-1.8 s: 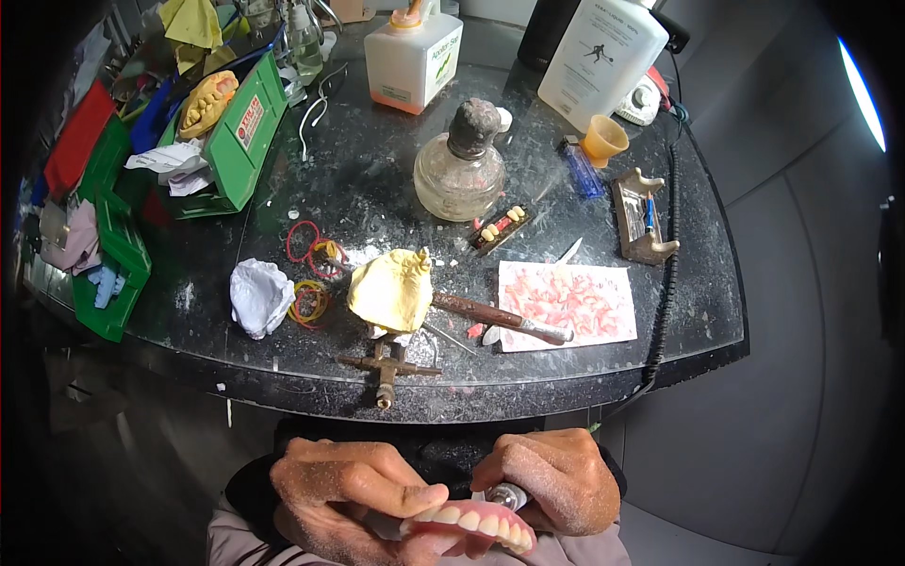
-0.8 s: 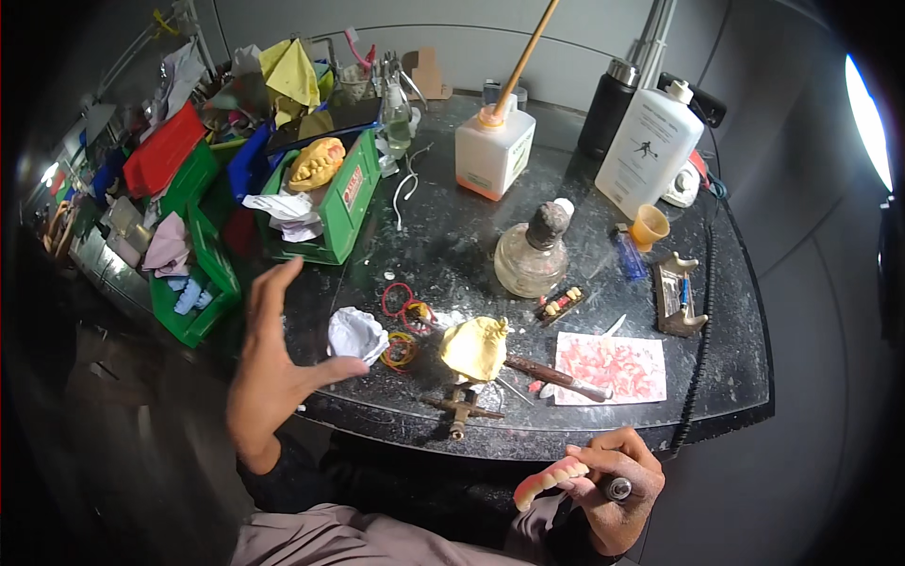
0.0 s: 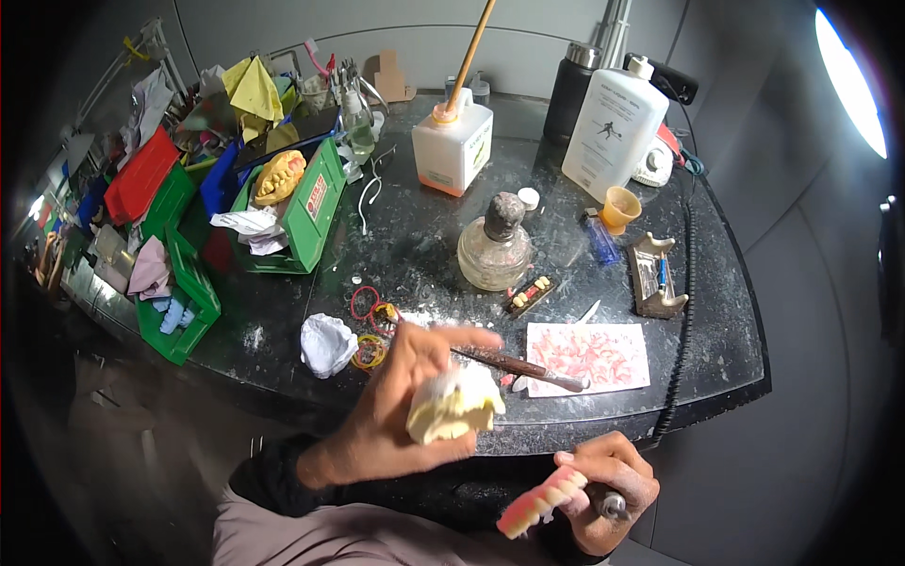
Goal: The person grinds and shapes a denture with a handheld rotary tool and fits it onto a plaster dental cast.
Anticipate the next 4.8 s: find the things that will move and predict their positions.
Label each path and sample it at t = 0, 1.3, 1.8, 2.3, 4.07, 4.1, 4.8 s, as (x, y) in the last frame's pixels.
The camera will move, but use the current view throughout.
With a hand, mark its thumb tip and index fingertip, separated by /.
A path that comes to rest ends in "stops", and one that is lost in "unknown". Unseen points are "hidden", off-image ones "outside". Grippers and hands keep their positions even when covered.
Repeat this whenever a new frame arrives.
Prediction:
pink denture with white teeth: (542, 502) (469, 508) (467, 514) (471, 515) (474, 508) (473, 509) (471, 476)
handheld rotary tool with coiled cord: (609, 504) (567, 514) (564, 499) (567, 492) (562, 487) (563, 487) (571, 504)
yellow plaster dental cast on metal articulator: (454, 406) (469, 483) (468, 486) (473, 488) (476, 483) (475, 484) (471, 449)
left hand: (486, 440)/(446, 366) (428, 538)/(434, 441) (431, 549)/(448, 450) (437, 542)/(454, 453) (433, 514)/(457, 452) (432, 515)/(458, 451) (408, 474)/(442, 426)
right hand: (543, 494)/(561, 459) (499, 545)/(500, 462) (499, 541)/(490, 462) (508, 544)/(484, 462) (513, 557)/(503, 478) (512, 556)/(501, 477) (481, 497)/(506, 456)

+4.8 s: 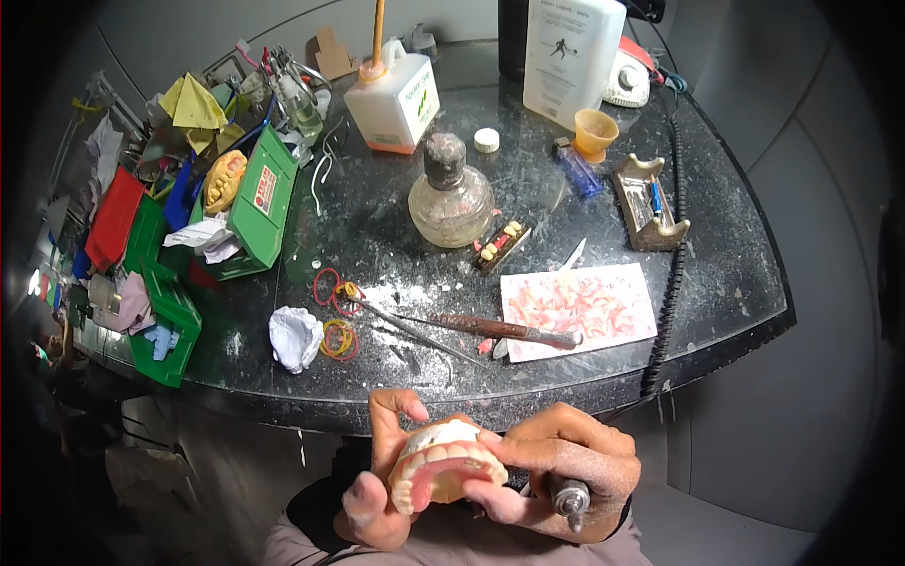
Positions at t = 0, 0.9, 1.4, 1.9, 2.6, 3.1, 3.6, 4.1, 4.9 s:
pink denture with white teeth: (447, 470) (467, 463) (481, 464) (510, 536) (503, 531) (499, 533) (494, 534) stops
handheld rotary tool with coiled cord: (570, 497) (586, 518) (598, 514) (553, 506) (549, 516) (544, 523) (544, 527) (543, 530) (544, 538)
yellow plaster dental cast on metal articulator: (444, 439) (398, 297) (396, 287) stops
left hand: (356, 478)/(418, 410) (395, 294)/(369, 271) (489, 504)/(450, 422) (497, 532)/(508, 493) (489, 542)/(511, 491) (489, 544)/(508, 491) (477, 538)/(517, 496) (485, 545)/(505, 499) (474, 555)/(511, 508)
right hand: (464, 491)/(486, 444) (471, 497)/(514, 459) (471, 511)/(532, 466) (534, 561)/(537, 502) outside/(529, 500) outside/(523, 502) outside/(524, 506) outside/(524, 509) outside/(491, 514)

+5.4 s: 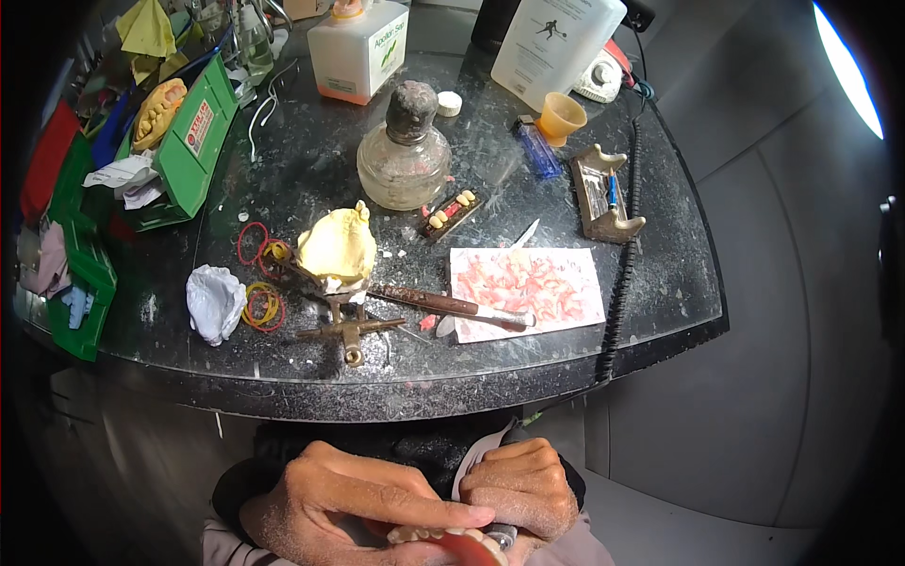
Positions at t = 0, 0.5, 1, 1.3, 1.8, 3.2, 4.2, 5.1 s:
pink denture with white teeth: (461, 545) (460, 544) (460, 545) (459, 547) (458, 544) (359, 483) (342, 497) (413, 519)
handheld rotary tool with coiled cord: (502, 535) (503, 528) (503, 531) (504, 532) (500, 532) (586, 385) (562, 403) (555, 466)
left hand: (443, 563)/(480, 512) (450, 551)/(470, 506) (444, 557)/(470, 508) (436, 563)/(480, 516) (439, 545)/(481, 510) (269, 442)/(432, 424) (274, 455)/(453, 469) (435, 526)/(480, 488)
right hand: outside/(451, 505) outside/(479, 504) outside/(477, 505) outside/(477, 506) outside/(469, 502) (586, 409)/(574, 349) (555, 430)/(549, 360) (500, 519)/(502, 429)

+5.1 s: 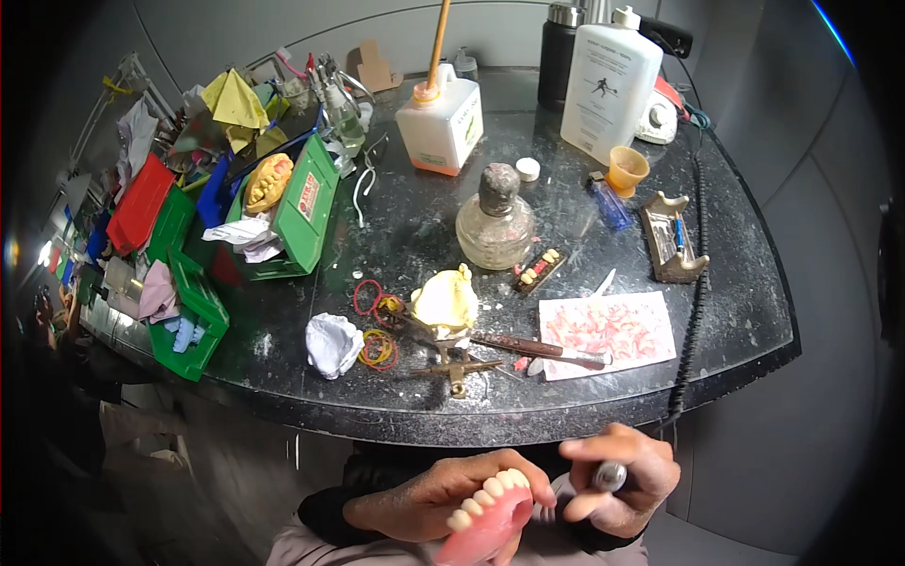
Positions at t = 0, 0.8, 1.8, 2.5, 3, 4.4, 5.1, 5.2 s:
pink denture with white teeth: (486, 519) (528, 503) (544, 516) (531, 519) (529, 523) (522, 526) (525, 549) (526, 556)
handheld rotary tool with coiled cord: (609, 475) (631, 495) (580, 490) (554, 498) (551, 500) (547, 502) (552, 528) (554, 531)
left hand: (504, 523)/(547, 499) (516, 507)/(488, 475) (518, 523)/(525, 485) (504, 520)/(509, 482) (502, 526)/(507, 491) (494, 528)/(502, 487) (474, 550)/(525, 527) (477, 550)/(525, 533)
right hand: (558, 519)/(570, 445) (555, 510)/(566, 473) (538, 537)/(568, 487) (518, 532)/(543, 484) (525, 532)/(542, 488) (523, 518)/(538, 481) (521, 563)/(541, 507) outside/(539, 511)

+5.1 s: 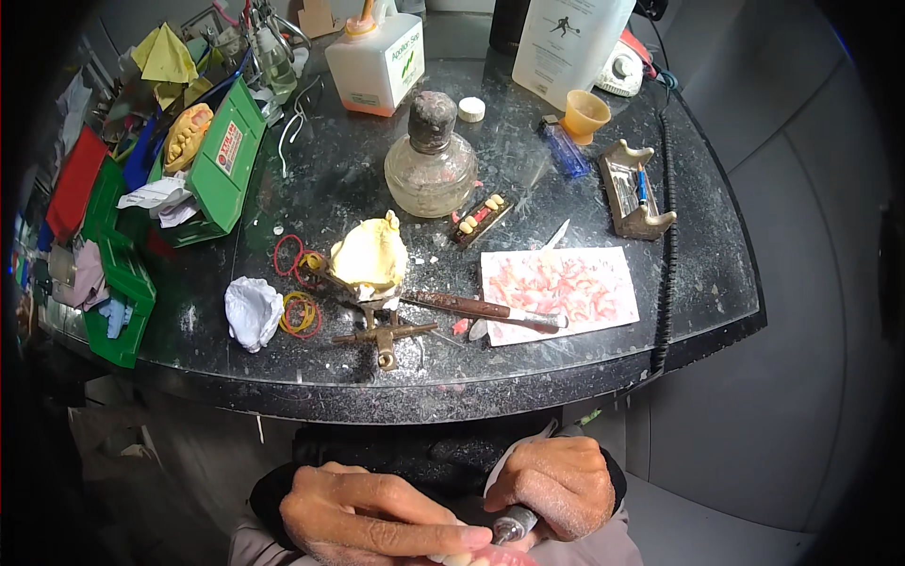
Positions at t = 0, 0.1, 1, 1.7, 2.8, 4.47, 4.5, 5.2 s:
pink denture with white teeth: (484, 558) (486, 565) (484, 554) (488, 558) (486, 558) (482, 510) (482, 510) (471, 511)
handheld rotary tool with coiled cord: (513, 524) (515, 528) (513, 519) (515, 521) (511, 521) (603, 510) (603, 509) (596, 512)
left hand: (426, 556)/(480, 537) (430, 556)/(481, 544) (413, 554)/(472, 526) (438, 561)/(479, 533) (452, 556)/(472, 526) (443, 528)/(423, 506) (445, 529)/(420, 505) (437, 517)/(425, 503)
right hand: (482, 565)/(498, 498) outside/(497, 504) (472, 544)/(500, 492) (478, 550)/(504, 496) (478, 556)/(498, 498) (522, 502)/(525, 498) (523, 503)/(525, 498) (508, 521)/(524, 492)

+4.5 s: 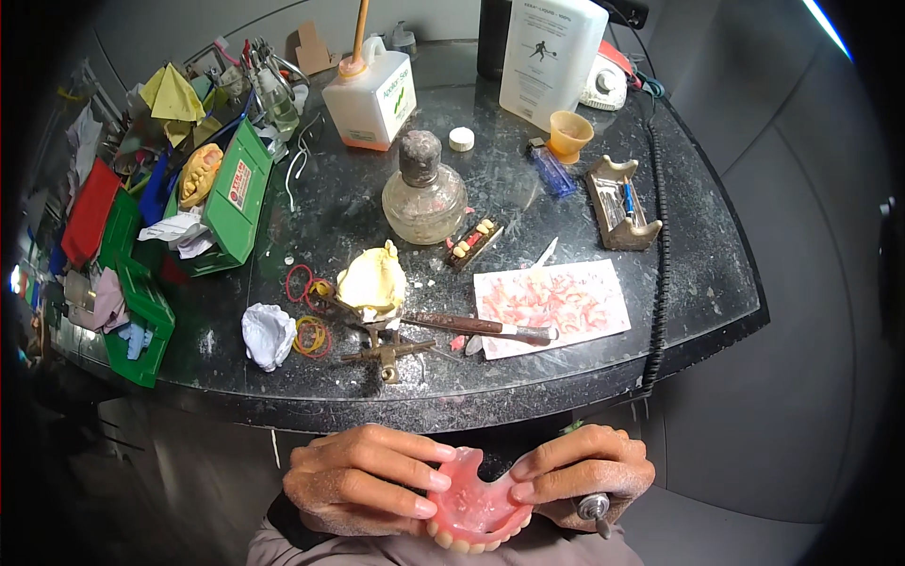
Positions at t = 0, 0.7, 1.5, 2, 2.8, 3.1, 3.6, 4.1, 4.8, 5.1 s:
handheld rotary tool with coiled cord: (594, 507) (586, 508) (583, 512) (577, 516) (576, 499) (556, 497) (561, 505) (557, 509) (565, 508) (568, 504)
left hand: (444, 526)/(419, 501) (437, 515)/(424, 499) (441, 528)/(420, 513) (427, 519)/(430, 507) (441, 534)/(434, 501) (445, 533)/(439, 506) (466, 530)/(445, 508) (467, 534)/(443, 514) (444, 531)/(450, 486) outside/(475, 498)
right hand: (518, 502)/(516, 495) (504, 519)/(514, 488) (504, 512)/(509, 492) (503, 529)/(506, 501) (514, 516)/(506, 483) (497, 511)/(493, 477) (492, 512)/(492, 478) (493, 512)/(493, 478) (496, 506)/(495, 466) (500, 504)/(497, 468)

